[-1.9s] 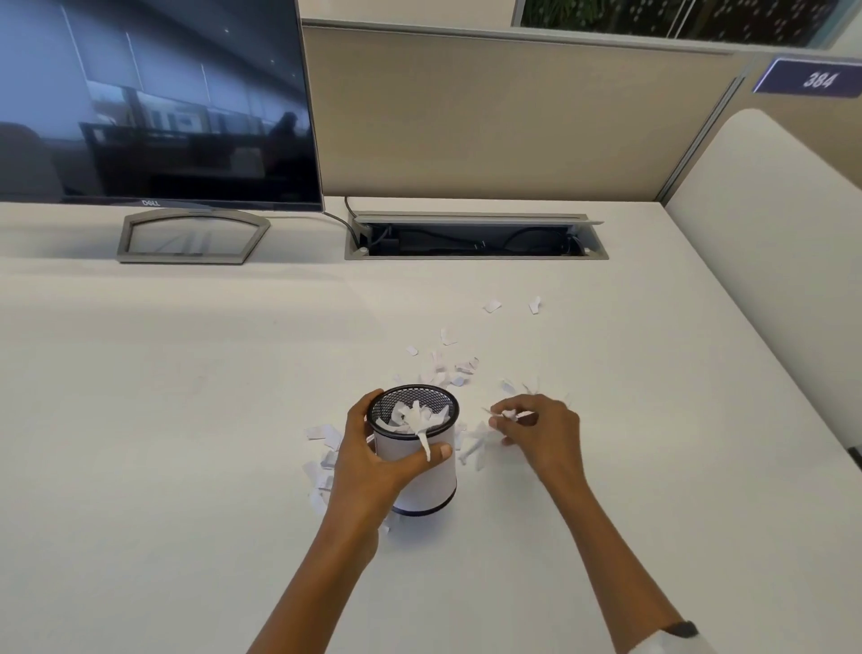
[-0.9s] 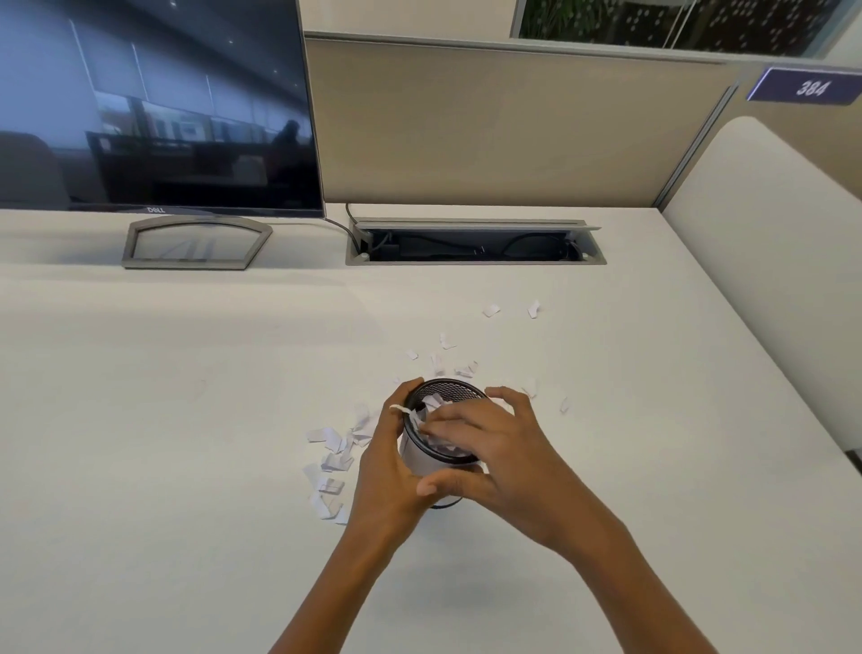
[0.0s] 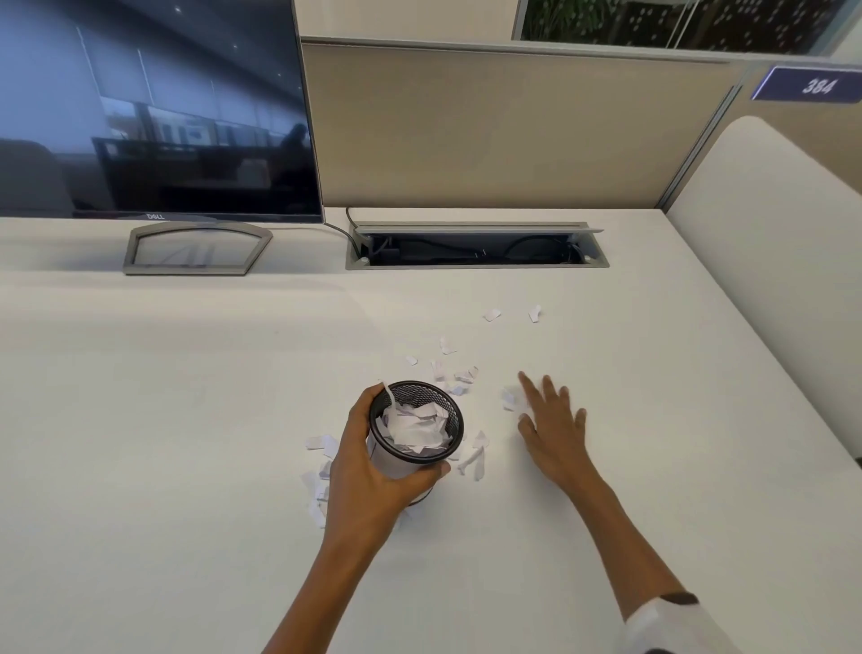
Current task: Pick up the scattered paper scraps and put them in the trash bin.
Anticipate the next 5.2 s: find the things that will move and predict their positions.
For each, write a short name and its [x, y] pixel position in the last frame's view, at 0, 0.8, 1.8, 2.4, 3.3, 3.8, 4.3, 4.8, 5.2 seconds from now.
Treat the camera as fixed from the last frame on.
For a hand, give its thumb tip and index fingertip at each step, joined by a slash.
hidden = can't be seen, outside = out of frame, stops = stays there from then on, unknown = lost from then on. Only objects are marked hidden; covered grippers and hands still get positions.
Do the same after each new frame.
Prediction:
small white bin with black mesh rim: [414, 437] [433, 446] [418, 438] [431, 442] [415, 431] [385, 419] [394, 427] [403, 437] [422, 445]
cluster of small paper scraps: [458, 379] [458, 379] [452, 379] [443, 391] hidden hidden hidden hidden hidden
bunch of white paper scraps: [471, 457] [471, 457] [471, 457] [471, 457] [471, 457] [471, 457] [458, 447] [505, 431] [431, 428]
left hand: [449, 477]/[395, 389] [466, 486]/[410, 393] [452, 476]/[395, 390] [464, 481]/[410, 393] [452, 473]/[396, 389] [422, 460]/[363, 382] [432, 464]/[375, 385] [442, 477]/[386, 390] [464, 489]/[414, 398]
right hand: [521, 416]/[522, 376] [532, 421]/[523, 417] [467, 402]/[454, 383] [444, 407]/[430, 380] [514, 348]/[519, 332] [481, 326]/[493, 301] [463, 468]/[441, 421] [506, 424]/[491, 424] [434, 429]/[408, 415]

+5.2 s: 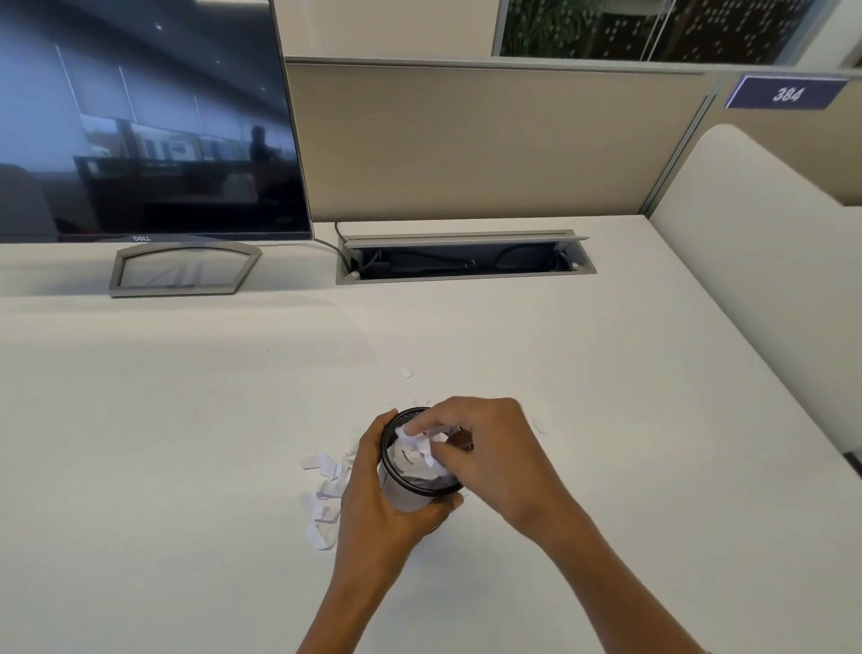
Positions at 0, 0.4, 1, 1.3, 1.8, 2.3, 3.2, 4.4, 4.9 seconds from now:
small white bin with black mesh rim: [419, 463] [384, 451] [367, 453] [382, 458] [342, 446] [326, 448] [375, 452] [311, 445] [320, 447]
small wad of paper scraps: [450, 477] [450, 477] [453, 462] [445, 417] [336, 427] hidden hidden hidden hidden
handful of torn paper pieces: hidden hidden hidden hidden hidden hidden hidden [413, 391] [410, 468]
left hand: [463, 504]/[410, 415] [421, 488]/[361, 405] [409, 489]/[343, 407] [422, 498]/[361, 411] [382, 469]/[306, 403] [365, 469]/[290, 404] [409, 487]/[360, 411] [358, 467]/[283, 404] [363, 472]/[290, 405]
right hand: [431, 446]/[405, 433] [506, 452]/[528, 409] [452, 469]/[443, 464] [444, 412]/[440, 405] [416, 409]/[420, 389] [413, 498]/[400, 490] [344, 488]/[355, 462] [409, 381]/[410, 359] [437, 467]/[403, 437]

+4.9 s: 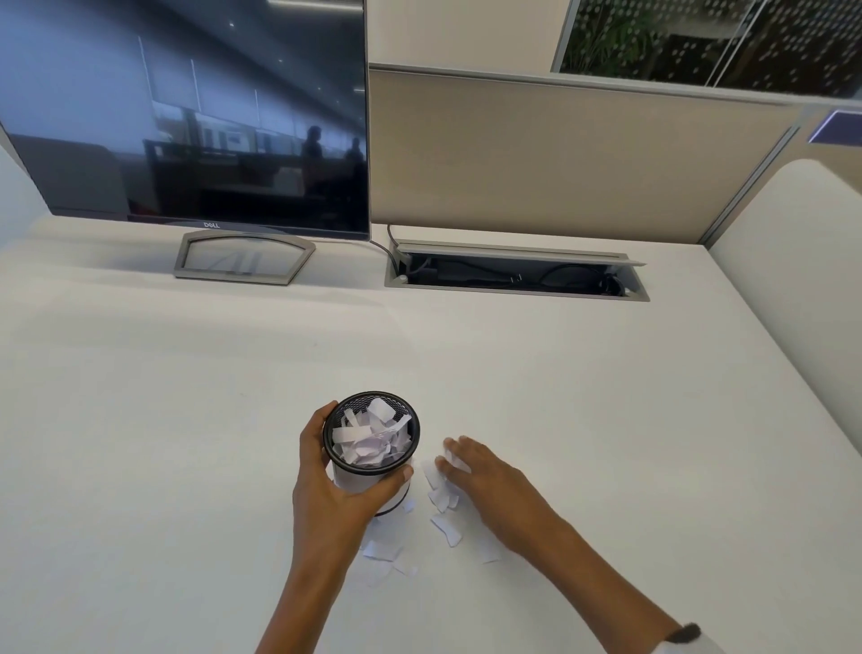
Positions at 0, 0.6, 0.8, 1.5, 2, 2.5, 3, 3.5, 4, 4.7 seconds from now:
small white bin with black mesh rim: [370, 449] [432, 467] [434, 468] [396, 453] [313, 441] [350, 452] [414, 470] [397, 467] [268, 442] [348, 455]
handful of torn paper pieces: [446, 479] [458, 432] [437, 445] hidden hidden hidden hidden hidden hidden hidden
pile of white paper scraps: hidden hidden hidden hidden [383, 497] [447, 467] [421, 450] hidden hidden hidden
few white paper scraps: hidden hidden hidden hidden hidden hidden hidden hidden [392, 461] [465, 454]
left hand: [411, 480]/[345, 403] [463, 519]/[416, 422] [470, 521]/[421, 423] [426, 494]/[369, 407] [354, 466]/[278, 399] [393, 489]/[329, 406] [445, 516]/[395, 422] [433, 507]/[383, 415] [310, 466]/[230, 397] [386, 493]/[325, 408]
right hand: [473, 482]/[441, 447] [467, 439]/[454, 423] [462, 435]/[445, 398] [459, 440]/[457, 423] [355, 568]/[367, 499] [443, 460]/[443, 462] [432, 435]/[425, 396] [426, 454]/[398, 455] [386, 488]/[408, 427] [460, 440]/[452, 435]

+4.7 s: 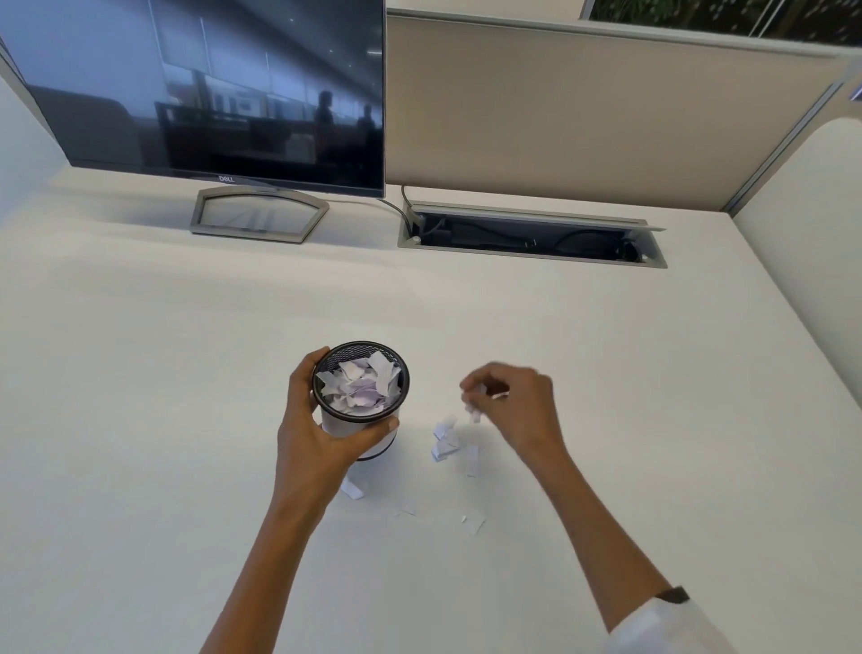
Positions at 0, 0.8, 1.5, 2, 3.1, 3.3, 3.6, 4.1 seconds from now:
small white bin with black mesh rim: [361, 398] [319, 393] [357, 356] [367, 352] stops
white paper scrap: hidden hidden [340, 435] [340, 435] [356, 379] [368, 384] [349, 329] hidden
left hand: [398, 433]/[340, 353] [352, 416]/[283, 351] [387, 377]/[329, 318] [379, 387]/[323, 328] [357, 380]/[362, 368] [353, 381]/[367, 365] [354, 331]/[349, 301] [364, 475]/[336, 411]
right hand: [470, 390]/[462, 385] [450, 572]/[472, 492] [396, 499]/[386, 493] [422, 496]/[404, 492] [426, 334]/[421, 319] [503, 397]/[499, 386] [503, 450]/[509, 428] [430, 453]/[428, 431]

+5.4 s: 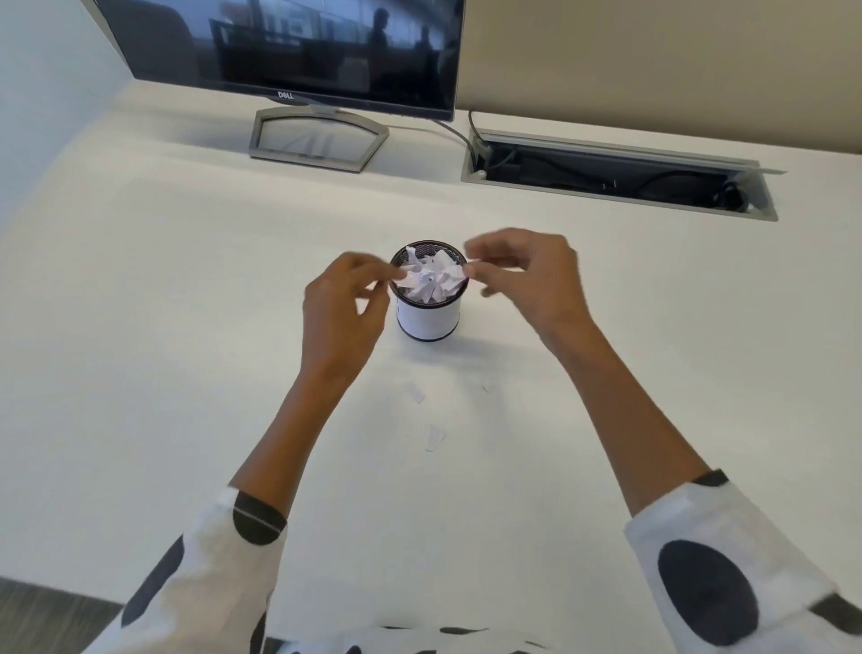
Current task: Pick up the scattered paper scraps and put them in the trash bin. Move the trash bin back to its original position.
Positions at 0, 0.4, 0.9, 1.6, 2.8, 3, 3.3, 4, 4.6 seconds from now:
small white bin with black mesh rim: [428, 291] [428, 291] [428, 291] [428, 291] [428, 291] [428, 291] [428, 291] [429, 291] [360, 253]
tiny white paper scraps: [435, 437] [435, 437] [435, 437] [435, 437] [479, 395] [498, 377] [507, 377] hidden hidden
left hand: [373, 294]/[400, 281] [452, 435]/[442, 386] [430, 417]/[435, 422] [304, 385]/[285, 351] [439, 424]/[439, 425] [437, 428]/[436, 425] [430, 431]/[433, 435] [444, 305]/[404, 247] [378, 266]/[323, 192]
right hand: [477, 281]/[473, 259] [482, 390]/[491, 385] [485, 365]/[482, 367] [437, 424]/[448, 394] [478, 395]/[477, 397] [496, 377]/[494, 379] [504, 376]/[502, 379] [517, 264]/[502, 244] [675, 405]/[673, 380]

